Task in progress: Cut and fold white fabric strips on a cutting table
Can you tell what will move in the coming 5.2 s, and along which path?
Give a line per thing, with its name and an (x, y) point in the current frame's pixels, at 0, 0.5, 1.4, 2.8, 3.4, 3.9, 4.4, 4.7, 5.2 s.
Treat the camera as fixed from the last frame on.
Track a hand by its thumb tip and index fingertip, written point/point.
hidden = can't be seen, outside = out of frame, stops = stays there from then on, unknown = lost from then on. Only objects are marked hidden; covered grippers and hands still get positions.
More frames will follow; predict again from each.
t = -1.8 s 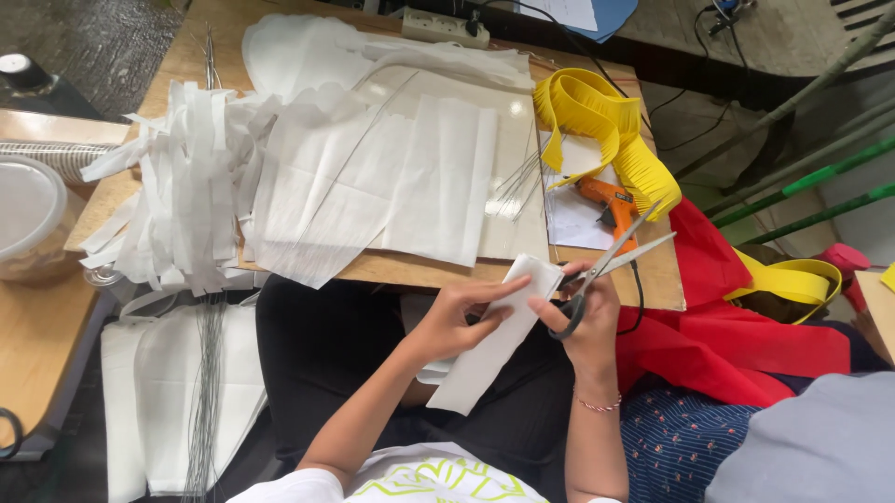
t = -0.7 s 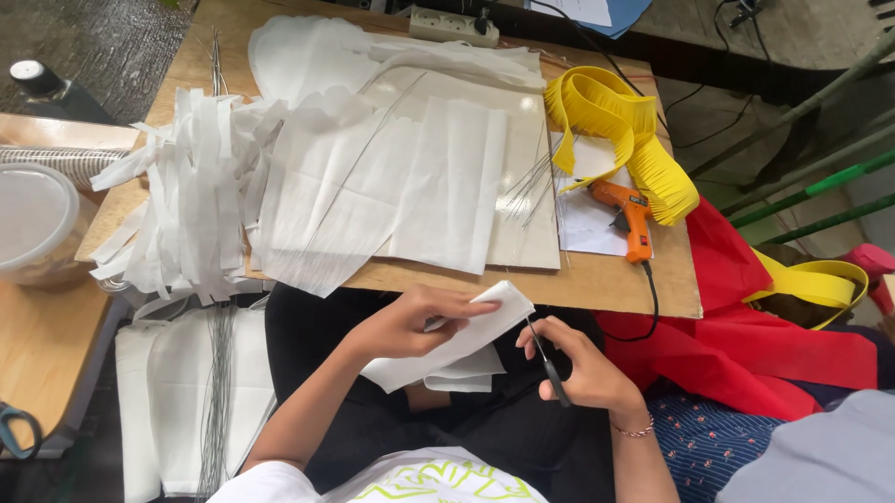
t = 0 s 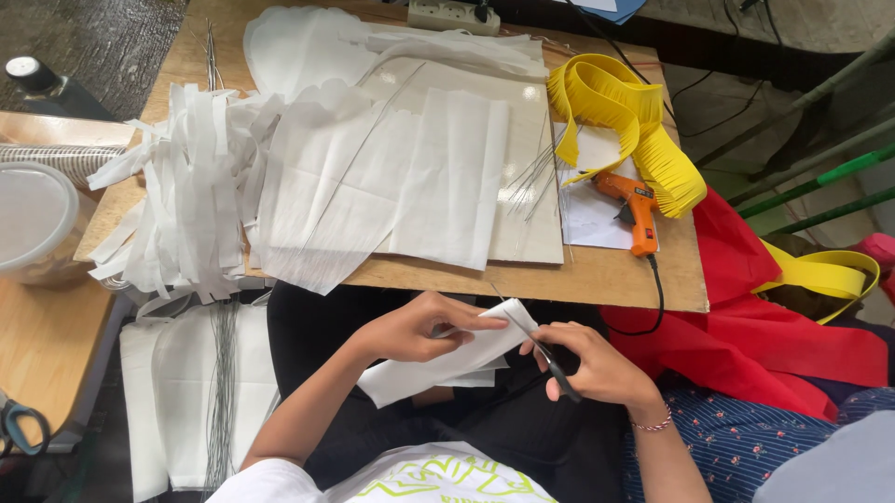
black-handled scissors: (537, 345) (535, 349) (540, 366) (698, 344) (617, 318) (609, 305) (528, 309) (523, 301) (528, 296)
folded white fabric strip: (447, 355) (445, 370) (440, 396) (529, 321) (458, 308) (446, 279) (429, 220) (444, 228) (445, 234)
left hand: (465, 336)/(506, 325) (469, 346)/(510, 336) (470, 371)/(509, 362) (483, 385)/(473, 371) (523, 369)/(528, 331) (519, 317)/(519, 293) (511, 252)/(501, 220) (525, 264)/(518, 232) (525, 273)/(515, 240)
right hand: (546, 404)/(528, 360) (539, 402)/(534, 369) (535, 422)/(530, 381) (632, 338)/(674, 341) (577, 319)/(596, 320) (553, 302)/(583, 303) (512, 342)/(500, 306) (508, 325)/(509, 267) (510, 326)/(515, 263)

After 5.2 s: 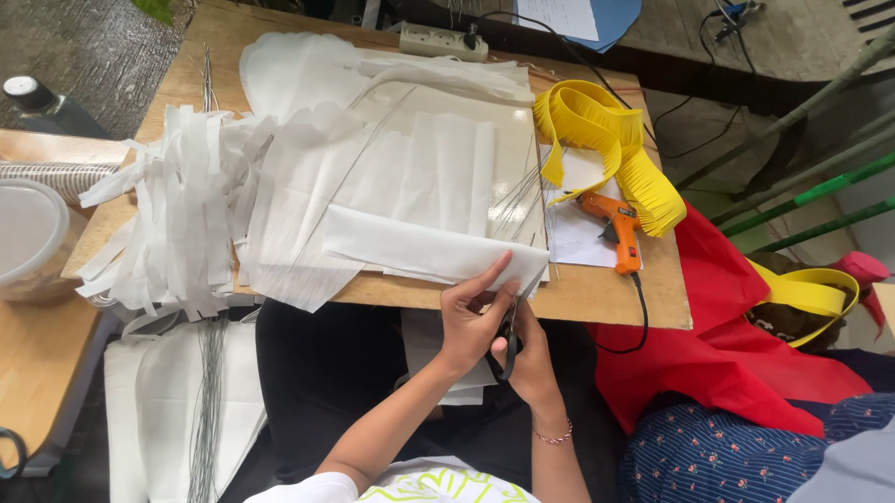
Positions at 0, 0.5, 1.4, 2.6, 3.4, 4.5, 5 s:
black-handled scissors: (516, 312) (516, 307) (522, 301) (523, 299) (581, 305) (518, 336) (518, 328)
folded white fabric strip: (435, 250) (438, 253) (446, 264) (440, 258) (452, 274) (441, 275) (438, 278)
left hand: (513, 289)/(503, 257) (515, 292)/(505, 256) (511, 297)/(506, 261) (510, 295)/(504, 260) (512, 310)/(507, 283) (515, 311)/(495, 278) (515, 308)/(495, 277)
right hand: (498, 341)/(503, 279) (491, 343)/(491, 293) (499, 336)/(493, 309) (504, 327)/(501, 322) (526, 309)/(552, 307) (499, 369)/(494, 318) (494, 363)/(489, 316)

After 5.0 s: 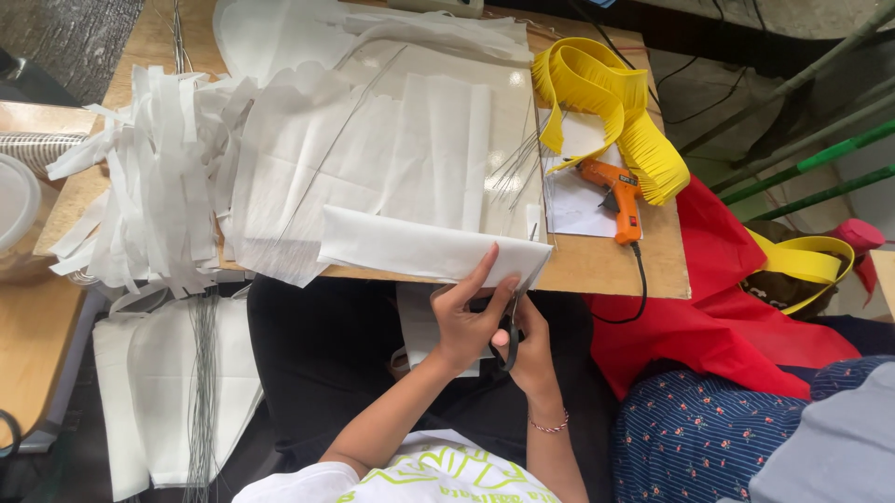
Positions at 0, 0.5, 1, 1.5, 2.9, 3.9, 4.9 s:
black-handled scissors: (517, 300) (522, 290) (527, 289) (537, 280) (512, 320) (518, 309) (533, 299)
folded white fabric strip: (434, 250) (445, 242) (453, 242) (460, 246) (437, 247) (448, 256) (464, 257)
left hand: (514, 279)/(493, 248) (513, 279)/(495, 242) (519, 283)/(501, 244) (522, 283)/(504, 244) (497, 276)/(478, 241) (514, 289)/(499, 256) (523, 295)/(511, 257)
right hand: (493, 336)/(487, 289) (493, 325)/(488, 301) (503, 323)/(495, 312) (513, 305)/(502, 288) (496, 358)/(491, 310) (492, 345)/(486, 303) (511, 326)/(501, 311)

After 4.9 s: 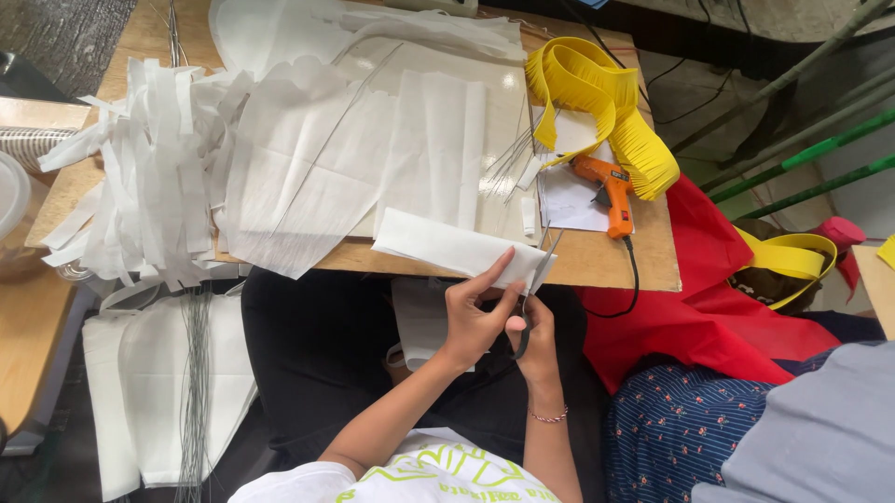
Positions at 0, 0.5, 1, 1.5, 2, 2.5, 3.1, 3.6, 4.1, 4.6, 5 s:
black-handled scissors: (530, 289) (536, 273) (572, 275) (511, 314) (513, 319) (516, 307) (526, 296) (530, 268) (574, 252) (582, 258) (517, 302)
folded white fabric strip: (461, 250) (461, 239) (454, 249) (440, 245) (457, 257) (456, 256) (467, 257) (467, 232) (457, 223) (467, 228) (456, 233)
left hand: (519, 287)/(508, 250) (523, 278)/(510, 238) (510, 284)/(499, 250) (499, 273)/(487, 244) (510, 290)/(507, 262) (509, 286)/(510, 259) (517, 292)/(516, 260) (515, 266)/(515, 233) (506, 251)/(498, 215) (515, 270)/(500, 233) (506, 267)/(490, 231)
right hand: (509, 315)/(498, 303) (512, 300)/(503, 291) (515, 283)/(536, 282) (494, 343)/(491, 300) (495, 346)/(486, 297) (488, 340)/(484, 309) (498, 324)/(494, 313) (510, 288)/(503, 276) (521, 259)/(540, 247) (530, 265)/(549, 258) (501, 334)/(487, 303)

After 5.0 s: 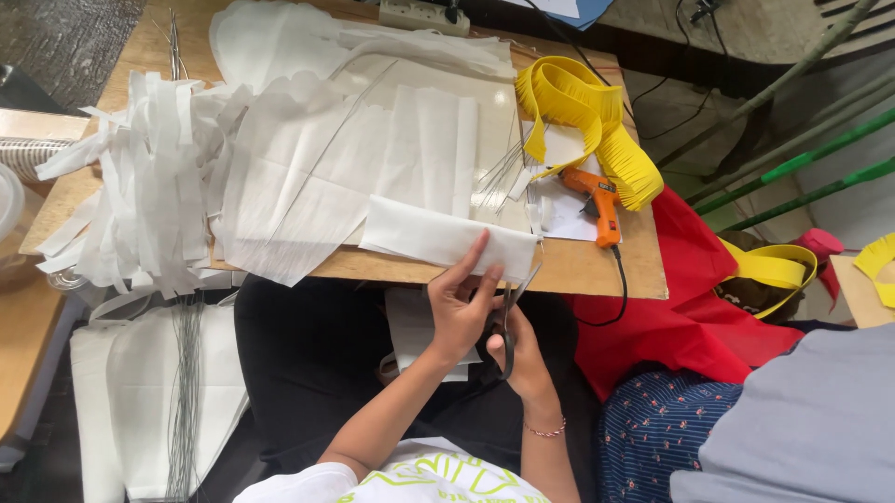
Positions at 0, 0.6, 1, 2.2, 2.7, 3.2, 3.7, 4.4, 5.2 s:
black-handled scissors: (509, 307) (516, 304) (516, 301) (524, 267) (527, 267) (528, 252) (568, 247) (519, 298) (520, 296)
folded white fabric strip: (449, 240) (460, 247) (462, 247) (459, 238) (470, 242) (463, 233) (458, 232) (465, 246) (470, 250)
left hand: (497, 274)/(481, 238) (507, 280)/(496, 245) (506, 279)/(496, 243) (505, 272)/(496, 237) (512, 275)/(503, 238) (505, 267)/(497, 229) (498, 261)/(491, 229) (505, 274)/(507, 248) (508, 279)/(512, 252)
right hand: (493, 339)/(480, 310) (495, 330)/(484, 283) (493, 328)/(483, 290) (499, 298)/(493, 290) (502, 297)/(494, 268) (504, 282)/(500, 271) (514, 260)/(535, 250) (501, 328)/(491, 291) (495, 331)/(485, 298)

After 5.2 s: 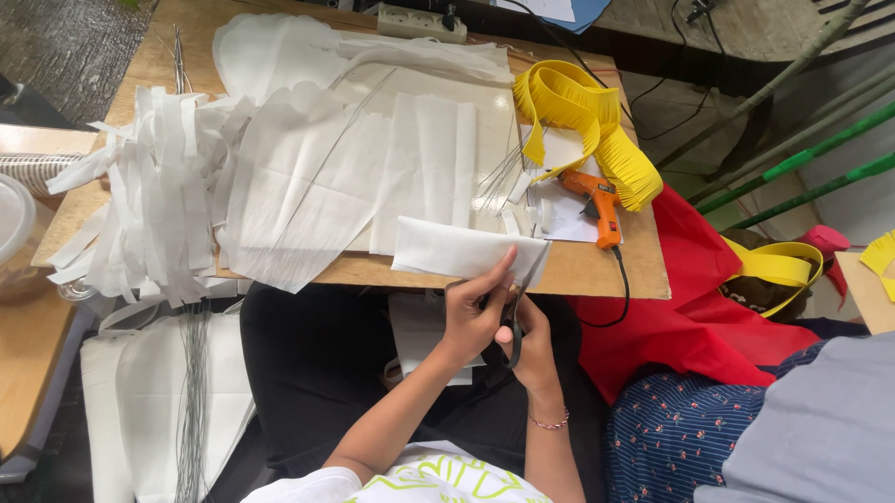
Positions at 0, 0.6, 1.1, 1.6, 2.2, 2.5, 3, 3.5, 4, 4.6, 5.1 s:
black-handled scissors: (520, 298) (524, 293) (527, 277) (523, 268) (526, 262) (526, 258) (578, 263) (511, 303) (516, 300) (521, 289) (526, 283)
folded white fabric strip: (470, 253) (474, 253) (473, 248) (472, 242) (475, 237) (457, 234) (475, 244) (466, 246) (476, 253) stops
left hand: (509, 281)/(512, 254) (511, 282)/(513, 256) (516, 278)/(513, 251) (512, 271)/(505, 242) (513, 266)/(510, 238) (497, 257)/(494, 228) (506, 267)/(503, 236) (498, 272)/(493, 242) (511, 280)/(509, 250) stops
right hand: (496, 332)/(486, 300) (497, 330)/(488, 299) (502, 304)/(496, 291) (499, 299)/(495, 271) (505, 286)/(502, 271) (505, 286)/(501, 266) (526, 269)/(547, 262) (491, 328)/(484, 292) (493, 333)/(488, 280) (498, 322)/(487, 298) (500, 312)/(492, 292)

